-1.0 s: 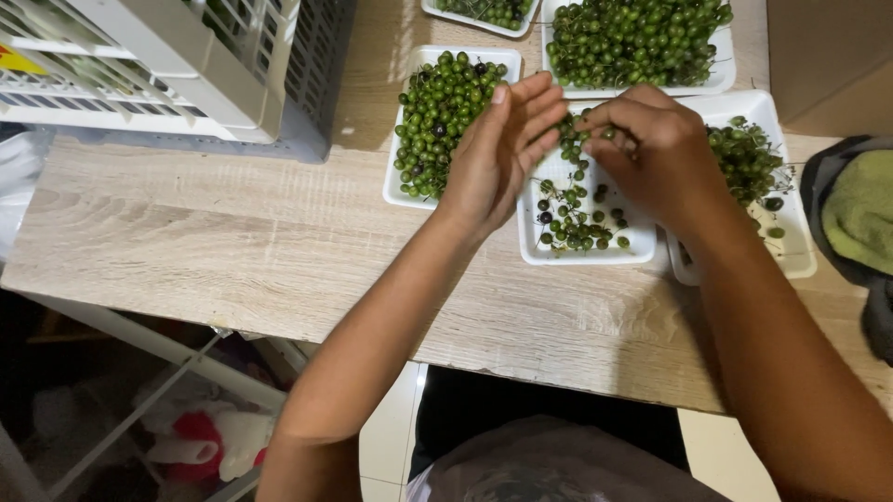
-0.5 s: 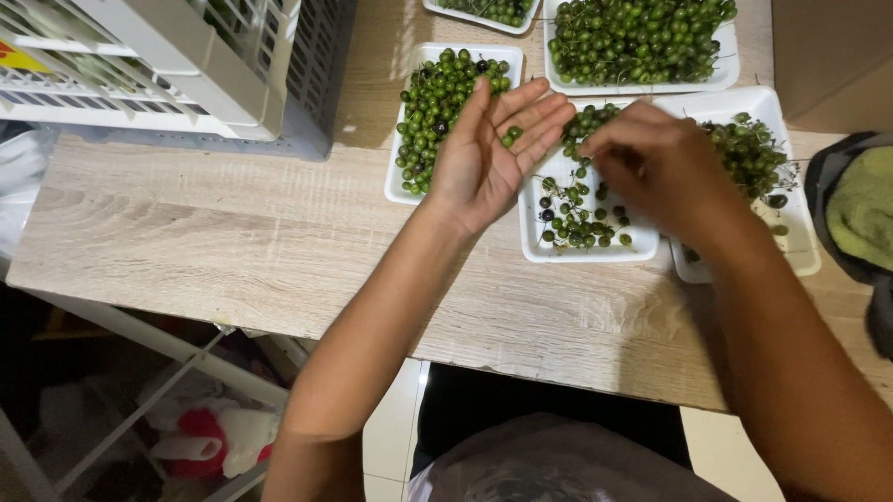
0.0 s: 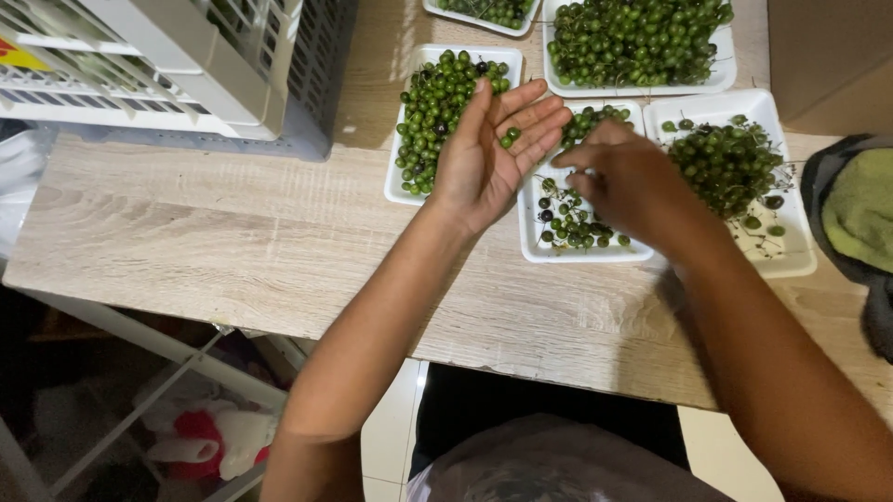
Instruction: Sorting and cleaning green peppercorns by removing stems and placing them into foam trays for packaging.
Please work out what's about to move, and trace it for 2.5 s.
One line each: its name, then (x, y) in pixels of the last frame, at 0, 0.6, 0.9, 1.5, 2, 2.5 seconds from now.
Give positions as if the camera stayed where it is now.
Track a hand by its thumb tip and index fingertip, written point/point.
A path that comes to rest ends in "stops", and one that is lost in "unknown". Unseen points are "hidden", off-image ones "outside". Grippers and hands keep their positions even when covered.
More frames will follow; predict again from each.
small green peppercorn sprig: hidden (573, 161) (575, 163) (575, 155) (576, 146) (578, 142)
left hand: (483, 82)/(545, 87) (491, 82)/(546, 88) (507, 88)/(549, 93) (569, 151)/(574, 136) (559, 136)/(567, 135) (559, 135)/(567, 132)
right hand: (570, 181)/(554, 170) (586, 165)/(579, 174) (586, 170)/(575, 157) (587, 167)/(581, 139) (593, 138)/(593, 129) (591, 148)/(583, 129)

